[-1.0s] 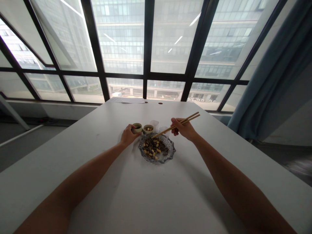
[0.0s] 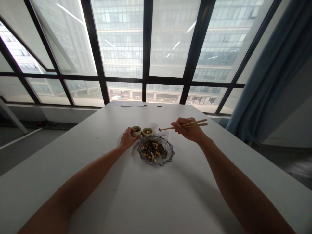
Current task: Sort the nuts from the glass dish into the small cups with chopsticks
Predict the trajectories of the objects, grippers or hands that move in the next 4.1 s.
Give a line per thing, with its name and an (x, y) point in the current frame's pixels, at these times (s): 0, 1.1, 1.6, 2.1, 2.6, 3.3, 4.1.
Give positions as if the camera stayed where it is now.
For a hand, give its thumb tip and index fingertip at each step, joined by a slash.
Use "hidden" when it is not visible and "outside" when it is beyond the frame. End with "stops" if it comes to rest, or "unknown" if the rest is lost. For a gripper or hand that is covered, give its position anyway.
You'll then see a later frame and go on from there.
pair of wooden chopsticks: (183, 125) (184, 126) (183, 126) (181, 124) (173, 132) (182, 122) (184, 124)
small dark nut: hidden hidden hidden hidden hidden (158, 131) (164, 128)
right hand: (171, 123)/(177, 131) (175, 123)/(178, 130) (174, 120)/(178, 129) (172, 120)/(174, 127) (161, 133)/(168, 139) (179, 113)/(179, 123) (175, 118)/(178, 127)

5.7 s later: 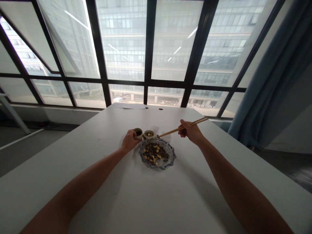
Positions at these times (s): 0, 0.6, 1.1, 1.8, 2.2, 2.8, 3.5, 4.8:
pair of wooden chopsticks: (183, 127) (185, 131) (186, 128) (179, 132) (175, 136) (182, 128) (180, 128) (172, 136)
small dark nut: (158, 136) (162, 128) (166, 128) hidden hidden hidden hidden hidden
left hand: (140, 139)/(136, 136) (141, 138)/(135, 130) (141, 138)/(135, 130) (141, 138)/(136, 130) (141, 138)/(136, 130) (138, 139)/(134, 127) (141, 137)/(135, 128) (142, 137)/(135, 130)
right hand: (180, 118)/(180, 128) (173, 127)/(181, 135) (174, 123)/(180, 131) (168, 130)/(173, 138) (164, 136)/(170, 142) (180, 120)/(179, 128) (178, 118)/(176, 127) (163, 132)/(166, 140)

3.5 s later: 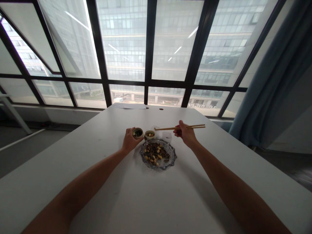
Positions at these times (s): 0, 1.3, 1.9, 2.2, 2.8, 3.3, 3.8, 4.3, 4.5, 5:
pair of wooden chopsticks: (180, 128) (172, 136) (171, 142) (170, 142) (169, 142) (170, 140) (170, 140) (172, 137) (175, 132) (179, 133)
small pale nut: hidden hidden hidden hidden hidden hidden hidden (150, 151) (151, 141) (156, 127)
right hand: (179, 118)/(177, 127) (164, 132)/(166, 140) (161, 141)/(166, 146) (160, 141)/(165, 146) (161, 138)/(165, 145) (161, 138)/(165, 144) (160, 139)/(165, 145) (170, 128)/(169, 138) (176, 123)/(173, 132) (171, 128)/(170, 134)

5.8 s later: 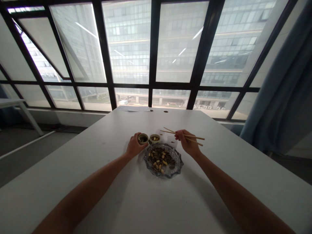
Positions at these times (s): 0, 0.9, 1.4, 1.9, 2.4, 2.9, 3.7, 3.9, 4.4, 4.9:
pair of wooden chopsticks: (182, 135) (176, 146) (176, 144) (180, 140) (184, 135) (181, 142) (194, 131) (194, 131) (178, 142) (184, 146)
right hand: (178, 131)/(176, 135) (166, 141)/(171, 151) (166, 143)/(173, 150) (172, 135)/(175, 143) (182, 126)/(181, 134) (170, 136)/(172, 143) (189, 122)/(189, 133) (188, 122)/(187, 134) (169, 138)/(175, 147) (171, 141)/(179, 152)

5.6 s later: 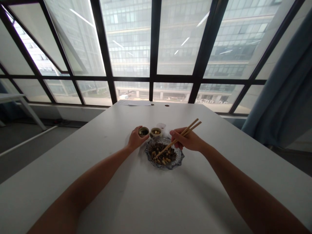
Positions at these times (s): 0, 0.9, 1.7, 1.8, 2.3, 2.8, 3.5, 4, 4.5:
pair of wooden chopsticks: (178, 139) (177, 141) (183, 131) (184, 129) (189, 127) (179, 137) (184, 129) (179, 136) (180, 134)
right hand: (168, 133)/(173, 143) (165, 140)/(173, 148) (175, 122)/(177, 133) (182, 118)/(183, 128) (188, 121)/(188, 125) (172, 128)/(169, 136) (181, 122)/(177, 127) (171, 128)/(173, 138) (169, 129)/(173, 139)

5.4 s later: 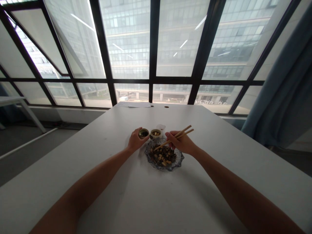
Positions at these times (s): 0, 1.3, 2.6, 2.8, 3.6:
pair of wooden chopsticks: (174, 138) (192, 128) (180, 133) (182, 134) (179, 137)
right hand: (164, 133)/(168, 142) (185, 121)/(182, 129) (172, 127)/(174, 137) (174, 125)/(176, 138) (171, 131)/(174, 140)

